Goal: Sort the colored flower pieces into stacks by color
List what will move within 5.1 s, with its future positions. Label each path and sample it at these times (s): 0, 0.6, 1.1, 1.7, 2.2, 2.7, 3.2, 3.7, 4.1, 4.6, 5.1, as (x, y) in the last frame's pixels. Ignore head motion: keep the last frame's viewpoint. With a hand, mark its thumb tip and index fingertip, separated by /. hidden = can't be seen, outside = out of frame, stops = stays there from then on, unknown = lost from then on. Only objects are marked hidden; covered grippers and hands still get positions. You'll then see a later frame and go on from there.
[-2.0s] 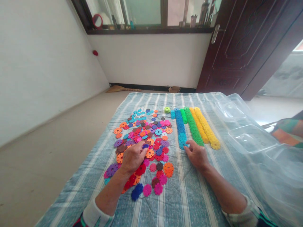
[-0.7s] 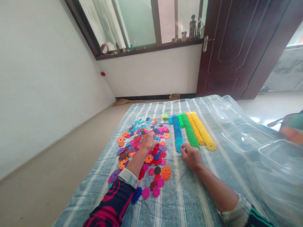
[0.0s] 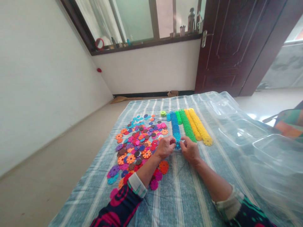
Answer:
left hand: (175, 145)/(176, 146) (174, 144)/(176, 144) (165, 155)/(166, 159) (176, 157)/(176, 153) (178, 155)/(179, 152) (178, 155)/(178, 154) (178, 156)/(178, 155) (175, 158)/(178, 156) (168, 156)/(170, 155) (115, 175)/(115, 176) (118, 179)/(114, 181)
right hand: (181, 142)/(180, 140) (181, 144)/(180, 141) (181, 146)/(180, 143) (183, 147)/(188, 145) (182, 148)/(186, 147) (181, 148)/(185, 148) (181, 148)/(185, 147) (176, 152)/(178, 156) (175, 154)/(178, 157) (176, 155)/(177, 154) (177, 154)/(177, 153)

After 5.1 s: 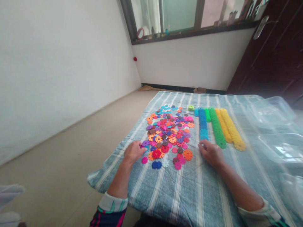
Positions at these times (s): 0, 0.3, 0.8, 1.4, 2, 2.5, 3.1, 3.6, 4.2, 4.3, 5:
large light blue flower piece: (146, 149) (146, 151) (147, 152) (184, 152) (205, 139) stops
left hand: (146, 148)/(142, 149) (146, 149)/(142, 146) (146, 149)/(142, 146) (182, 150)/(180, 146) (187, 151)/(187, 151) (187, 152)/(187, 153) (187, 152)/(187, 154) (187, 152)/(188, 152) (180, 151)/(180, 155) (174, 144)/(174, 148) (168, 116)/(169, 116)
right hand: (199, 145)/(199, 145) (200, 145)/(200, 145) (200, 144)/(199, 145) (189, 152)/(188, 152) (207, 138)/(207, 141) (206, 139)/(206, 135) (205, 140)/(206, 136) (196, 142)/(194, 144) (178, 147)/(176, 150) stops

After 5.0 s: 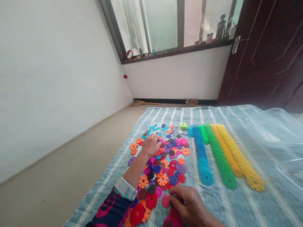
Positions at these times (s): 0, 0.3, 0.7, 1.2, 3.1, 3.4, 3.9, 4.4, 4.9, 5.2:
small light blue flower piece: hidden hidden hidden hidden (160, 134) (161, 134) (164, 133) (191, 132) stops
right hand: (171, 198)/(172, 205) (171, 198)/(172, 205) (171, 198)/(171, 204) (171, 198)/(170, 203) (171, 198)/(169, 203) (171, 197)/(169, 201) (172, 196)/(169, 198) stops

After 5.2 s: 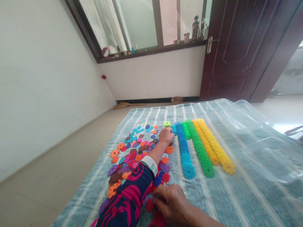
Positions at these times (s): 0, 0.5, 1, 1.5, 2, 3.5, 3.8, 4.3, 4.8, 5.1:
small light blue flower piece: hidden hidden hidden (143, 164) (142, 163) (169, 134) (174, 132) (175, 136) stops
left hand: (172, 134)/(173, 134) (173, 134)/(173, 133) (151, 138)/(153, 139) (139, 156)/(141, 158) (144, 166)/(145, 164) (166, 133)/(167, 137) (173, 132)/(173, 133) (171, 135)/(172, 136) (122, 160)/(124, 161) (123, 166)/(122, 168)
right hand: (156, 202)/(154, 204) (157, 201)/(155, 204) (157, 203)/(156, 208) (157, 202)/(158, 210) (157, 203)/(156, 207) (157, 201)/(154, 202) (157, 201)/(154, 202) (158, 201)/(156, 205) (157, 204)/(158, 210) (157, 204)/(158, 211)

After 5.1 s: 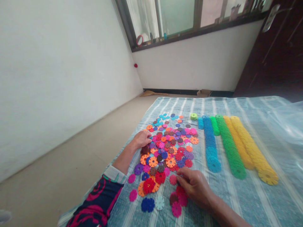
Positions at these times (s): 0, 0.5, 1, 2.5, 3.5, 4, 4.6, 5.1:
small light blue flower piece: (151, 137) (152, 132) (193, 124) (201, 126) (201, 126) (201, 126) hidden hidden
small light blue flower piece: hidden hidden hidden hidden (151, 141) (176, 126) (201, 125) (201, 127)
left hand: (150, 141)/(149, 142) (151, 132)/(151, 135) (190, 123)/(191, 126) (151, 135)/(153, 137) (150, 143)/(150, 144) (173, 127)/(174, 130) (197, 124)/(198, 126) (186, 124)/(188, 125)
right hand: (178, 177)/(177, 182) (178, 177)/(177, 182) (177, 175)/(174, 176) (178, 177)/(177, 182) (178, 177)/(178, 184) (178, 175)/(175, 177) (178, 175)/(175, 177) (178, 176)/(176, 179)

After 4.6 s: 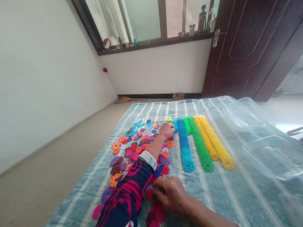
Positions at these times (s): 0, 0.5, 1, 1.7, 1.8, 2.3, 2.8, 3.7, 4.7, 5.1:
small light blue flower piece: hidden hidden hidden (131, 145) (131, 145) (131, 145) (139, 135) (175, 129) (176, 132) (176, 132)
left hand: (172, 130)/(174, 130) (162, 130)/(165, 131) (130, 136)/(133, 135) (127, 141)/(129, 142) (127, 142)/(128, 143) (131, 148)/(131, 148) (138, 139)/(139, 140) (173, 130)/(176, 128) (141, 135)/(141, 135) (140, 145)/(138, 141)
right hand: (156, 191)/(153, 195) (156, 193)/(154, 197) (155, 194)/(155, 199) (156, 194)/(156, 200) (156, 194)/(156, 200) (155, 193)/(157, 200) (156, 191)/(153, 194) (155, 192)/(153, 194) (155, 194)/(155, 199) (156, 194)/(156, 201)

